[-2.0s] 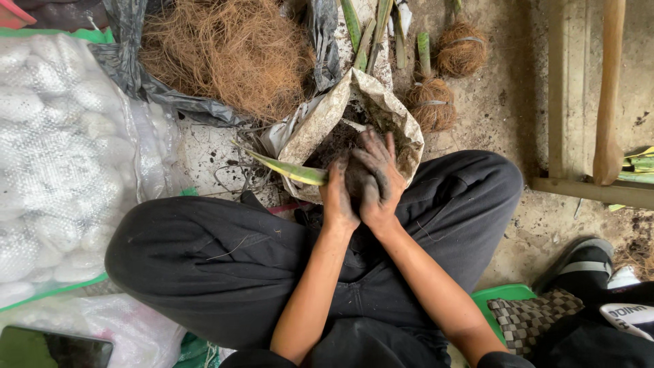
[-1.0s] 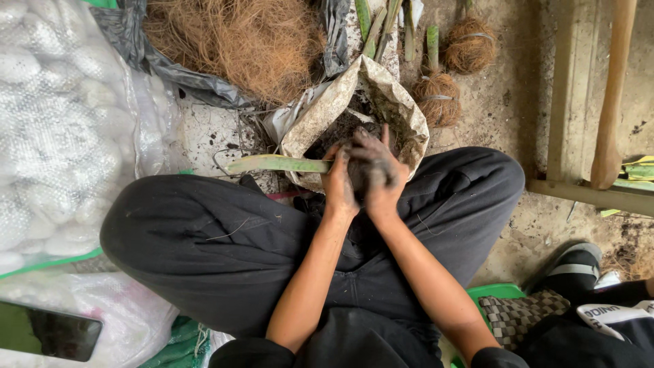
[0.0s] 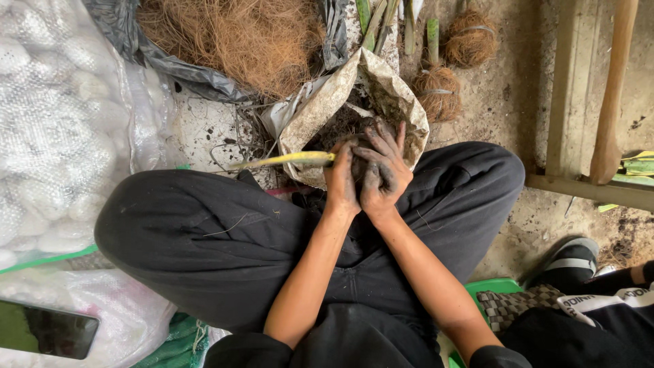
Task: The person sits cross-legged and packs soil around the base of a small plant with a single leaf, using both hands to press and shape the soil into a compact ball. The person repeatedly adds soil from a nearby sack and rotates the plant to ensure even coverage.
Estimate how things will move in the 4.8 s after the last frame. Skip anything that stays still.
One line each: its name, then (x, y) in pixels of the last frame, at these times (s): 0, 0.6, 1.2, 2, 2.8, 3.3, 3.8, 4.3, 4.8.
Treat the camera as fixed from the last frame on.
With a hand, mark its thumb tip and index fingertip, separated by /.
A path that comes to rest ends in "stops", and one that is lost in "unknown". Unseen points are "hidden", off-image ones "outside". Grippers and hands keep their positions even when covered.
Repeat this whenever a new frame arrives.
left hand: (350, 140)/(358, 132) (374, 151)/(336, 113) (347, 138)/(344, 132) (341, 143)/(359, 136) (366, 148)/(327, 104) (351, 141)/(356, 130) (370, 148)/(338, 115) (350, 137)/(354, 128) (387, 157)/(364, 113)
right hand: (373, 160)/(360, 144) (383, 143)/(356, 140) (389, 152)/(361, 134) (387, 170)/(364, 148) (381, 146)/(356, 139) (373, 155)/(364, 130) (375, 145)/(356, 142) (395, 157)/(385, 111) (381, 138)/(358, 133)

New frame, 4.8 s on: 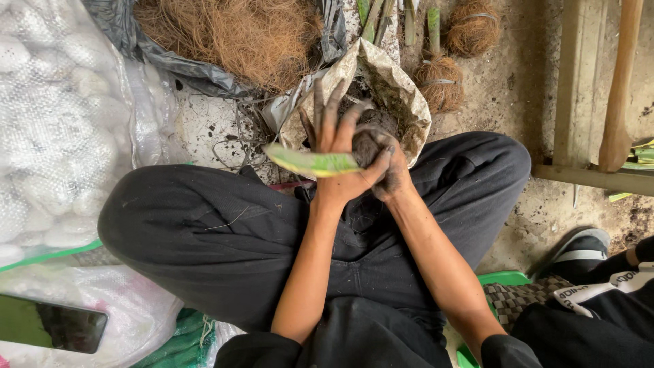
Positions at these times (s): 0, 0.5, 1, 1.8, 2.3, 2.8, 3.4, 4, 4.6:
left hand: (389, 149)/(364, 105) (348, 132)/(359, 115) (365, 141)/(369, 135) (354, 135)/(352, 127) (347, 126)/(335, 113) (365, 145)/(373, 139) (349, 135)/(356, 130) (354, 135)/(365, 107) (354, 138)/(362, 133)
right hand: (383, 131)/(360, 126) (388, 154)/(381, 128) (407, 150)/(386, 107) (386, 158)/(375, 110) (372, 144)/(366, 139) (403, 138)/(369, 108) (377, 172)/(369, 122) (398, 147)/(381, 120) (383, 167)/(373, 130)

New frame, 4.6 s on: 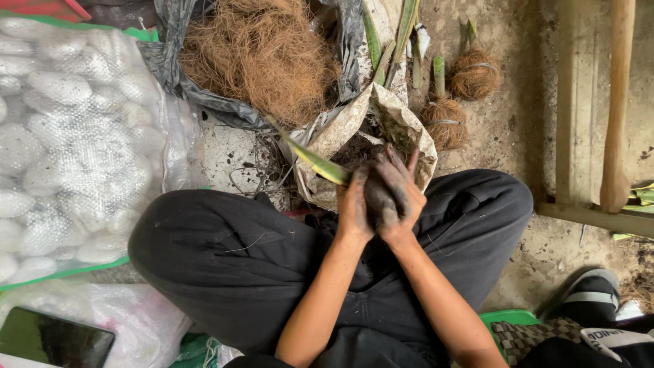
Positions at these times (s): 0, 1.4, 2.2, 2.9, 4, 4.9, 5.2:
single-leaf plant with soil ball: (371, 190) (366, 192) (317, 185) (317, 182) (346, 186) (351, 178) (355, 177)
handful of dark soil: hidden hidden hidden (375, 166) (380, 165) (397, 169) (399, 166)
left hand: (363, 170)/(371, 165) (355, 176)/(361, 169) (304, 167)/(307, 164) (299, 169)/(293, 164) (352, 172)/(347, 176) (343, 154)/(349, 155) (344, 154)/(350, 147)
right hand: (392, 198)/(382, 163) (392, 188)/(381, 155) (387, 164)/(391, 144) (352, 188)/(361, 158) (387, 170)/(397, 142) (401, 176)/(405, 152) (412, 169)/(413, 151)

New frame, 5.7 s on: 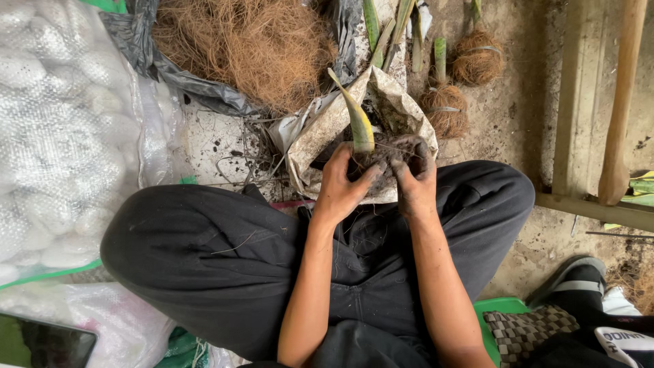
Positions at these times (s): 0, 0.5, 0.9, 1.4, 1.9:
left hand: (378, 170)/(368, 150) (373, 174)/(368, 153) (375, 166)/(370, 136) (357, 149)/(353, 137) (353, 161)/(342, 135)
right hand: (394, 160)/(401, 141) (384, 163)/(371, 149) (388, 157)/(387, 147) (359, 181)/(369, 140) (373, 173)/(377, 142)

